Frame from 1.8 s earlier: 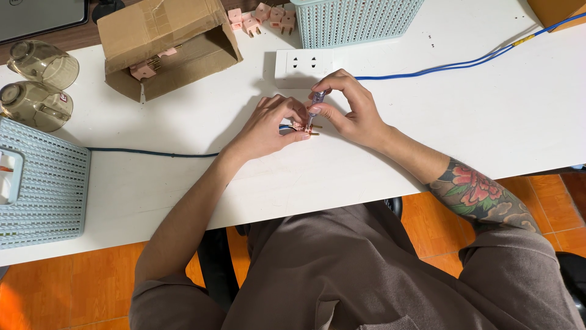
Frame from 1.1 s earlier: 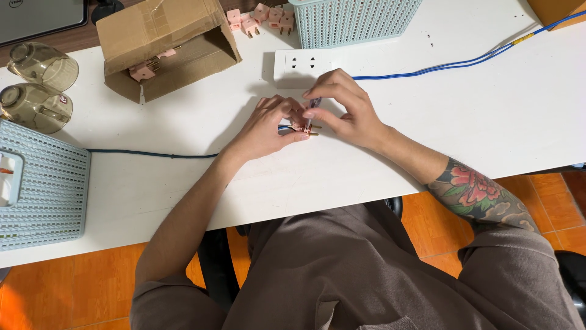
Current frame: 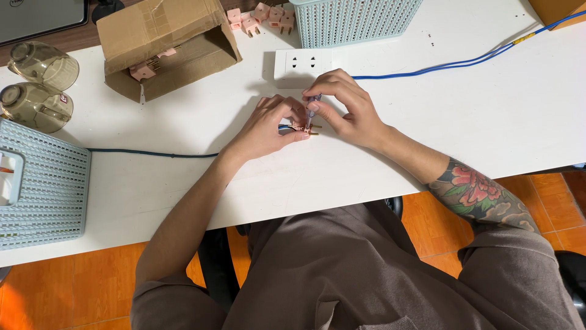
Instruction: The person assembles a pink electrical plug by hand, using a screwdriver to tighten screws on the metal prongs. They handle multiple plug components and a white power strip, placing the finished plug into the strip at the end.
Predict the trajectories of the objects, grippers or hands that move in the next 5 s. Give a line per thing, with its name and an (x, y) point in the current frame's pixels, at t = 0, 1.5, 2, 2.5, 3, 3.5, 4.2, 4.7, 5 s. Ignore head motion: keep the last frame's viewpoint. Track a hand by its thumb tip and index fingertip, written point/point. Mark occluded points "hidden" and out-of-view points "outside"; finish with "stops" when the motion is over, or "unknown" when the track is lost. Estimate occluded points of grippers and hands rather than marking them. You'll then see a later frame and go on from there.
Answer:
pink plug body with metal prongs: (304, 129) (303, 130) (303, 130) (276, 99) (276, 97) (281, 105) (286, 114) (303, 143) (306, 144)
clear-handled screwdriver: (311, 110) (320, 91) (312, 82) (310, 94) (309, 93) (306, 94) (309, 96) (311, 98) (313, 99)
left hand: (309, 138)/(303, 118) (307, 140)/(301, 110) (295, 136)/(292, 114) (271, 111)/(255, 78) (269, 108)/(258, 77) (268, 107)/(266, 83) (281, 112)/(280, 91) (288, 129)/(289, 107) (300, 153)/(298, 136)
right hand: (309, 105)/(304, 93) (322, 91)/(326, 73) (326, 87)/(328, 86) (320, 104)/(319, 98) (308, 120)/(307, 102) (308, 121)/(309, 102) (296, 116)/(298, 97) (298, 116)/(300, 98) (304, 111)/(305, 93)

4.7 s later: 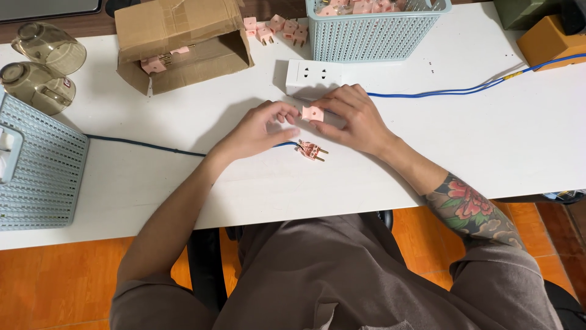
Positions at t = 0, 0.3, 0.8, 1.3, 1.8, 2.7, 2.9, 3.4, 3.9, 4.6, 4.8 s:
pink plug body with metal prongs: (310, 150) (312, 152) (301, 123) (296, 113) (298, 114) (302, 118) (302, 118) (307, 113) (304, 108) (278, 87) (278, 88)
pink plug cover: (312, 114) (318, 111) (317, 113) (308, 119) (311, 113) (305, 115) (304, 115) (308, 111) (304, 106) (278, 87) (278, 88)
clear-handled screwdriver: (323, 108) (325, 109) (330, 112) hidden hidden hidden hidden hidden (328, 110) (305, 102) (305, 102)
left hand: (298, 135)/(300, 115) (306, 160)/(304, 143) (298, 134)/(296, 119) (296, 124)/(294, 102) (290, 116)/(298, 103) (291, 113)/(301, 101) (296, 117)/(301, 101) (300, 122)/(303, 104) (297, 113)/(299, 99) (272, 91)/(270, 77) (274, 92)/(272, 77)
right hand: (310, 124)/(313, 107) (315, 119)/(318, 103) (314, 121)/(316, 104) (305, 128)/(306, 112) (308, 121)/(310, 104) (302, 124)/(304, 109) (303, 124)/(303, 109) (308, 121)/(308, 109) (304, 121)/(306, 98) (302, 121)/(297, 116) (304, 120)/(301, 116)

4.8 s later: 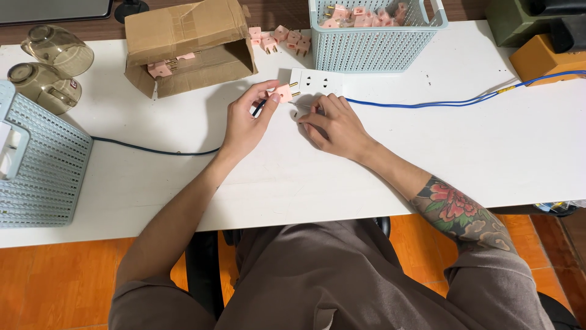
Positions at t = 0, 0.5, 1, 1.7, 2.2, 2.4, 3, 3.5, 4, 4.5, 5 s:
pink plug body with metal prongs: (282, 93) (288, 99) (299, 116) (306, 117) (308, 119) (309, 121) (310, 121) (309, 120) (308, 121) (309, 120) (280, 87)
pink plug cover: (282, 93) (288, 99) (299, 116) (306, 115) (308, 117) (309, 119) (310, 119) (309, 119) (308, 120) (309, 120) (280, 87)
clear-handled screwdriver: (307, 108) hidden hidden (331, 118) (332, 121) hidden hidden hidden hidden hidden hidden
left hand: (277, 97)/(276, 83) (282, 102)/(282, 88) (298, 118)/(301, 103) (300, 122)/(303, 102) (302, 124)/(306, 103) (303, 125)/(306, 104) (305, 125)/(309, 105) (304, 125)/(307, 105) (307, 130)/(308, 107) (302, 120)/(305, 115) (277, 95)/(276, 80)
right hand: (306, 125)/(303, 121) (303, 129)/(307, 126) (305, 119)/(308, 115) (304, 125)/(308, 106) (305, 128)/(307, 113) (306, 128)/(305, 115) (305, 128)/(302, 115) (304, 128)/(299, 115) (312, 118)/(310, 102) stops

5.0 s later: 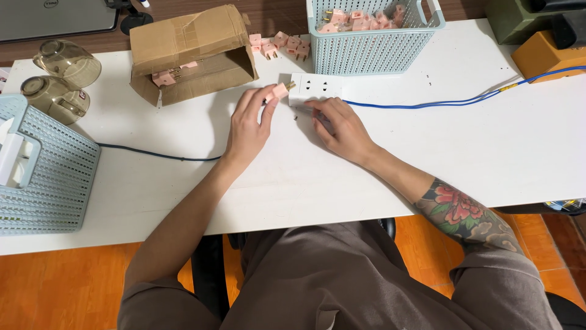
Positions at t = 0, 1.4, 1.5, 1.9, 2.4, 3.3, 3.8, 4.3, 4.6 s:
pink plug body with metal prongs: (278, 92) (299, 116) (300, 116) (301, 119) (300, 114) (274, 87) (263, 83) (275, 88) (277, 88)
pink plug cover: (278, 92) (299, 116) (300, 115) (300, 114) (300, 113) (274, 87) (263, 83) (275, 88) (277, 88)
clear-handled screwdriver: hidden hidden hidden hidden hidden (322, 116) (323, 100) (315, 107) (313, 111)
small metal screw: (296, 117) (297, 123) (297, 122) (297, 121) (300, 119) (274, 90) (264, 84) (277, 91) (278, 92)
left hand: (275, 100)/(274, 85) (295, 119)/(299, 116) (296, 121)/(301, 118) (297, 122)/(303, 118) (298, 123)/(301, 116) (267, 95)/(271, 90) (257, 90)/(261, 85) (268, 95)/(271, 91) (271, 96)/(274, 90)
right hand: (312, 119)/(307, 105) (302, 127)/(304, 122) (302, 127)/(304, 122) (302, 125)/(304, 121) (304, 122)/(306, 118) (333, 124)/(334, 116) (330, 107)/(331, 95) (326, 115)/(322, 105) (324, 118)/(320, 110)

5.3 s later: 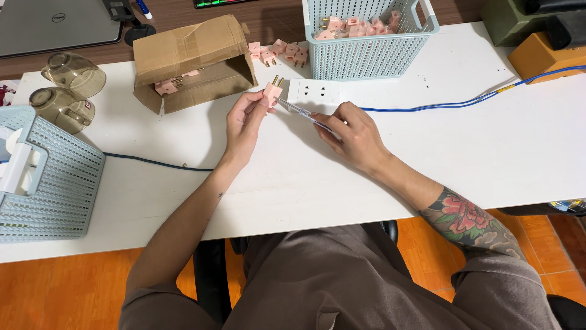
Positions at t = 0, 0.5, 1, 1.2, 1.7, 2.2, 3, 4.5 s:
pink plug body with metal prongs: (272, 93) (274, 96) (276, 98) (281, 101) stops
pink plug cover: (272, 93) (274, 96) (276, 98) (282, 101) stops
left hand: (266, 101)/(269, 97) (268, 102)/(271, 99) (275, 108)/(271, 102) (280, 112)/(275, 104) (283, 115)/(279, 109) (285, 118)/(282, 112) (284, 118)/(281, 113) (280, 116)/(278, 109)

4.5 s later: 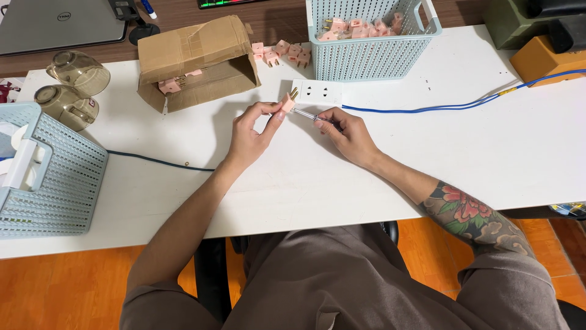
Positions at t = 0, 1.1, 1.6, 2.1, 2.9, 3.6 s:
pink plug body with metal prongs: (287, 104) (277, 92) (278, 94) (273, 101) (292, 131) (292, 126)
pink plug cover: (287, 104) (277, 92) (278, 94) (273, 101) (292, 131) (292, 126)
clear-handled screwdriver: (312, 116) (313, 130) (319, 129) (319, 129) hidden hidden
white power strip: (317, 93) (317, 93) (317, 93) (313, 101) (309, 144) (308, 145)
left hand: (282, 115)/(281, 109) (272, 103)/(271, 92) (266, 102)/(274, 94) (261, 105)/(276, 101) (292, 130)/(294, 139) (290, 125)/(297, 134)
right hand: (318, 123)/(318, 124) (312, 132)/(314, 125) (319, 107)/(325, 77) (313, 119)/(320, 80) (305, 161)/(307, 122) (304, 161)/(305, 117)

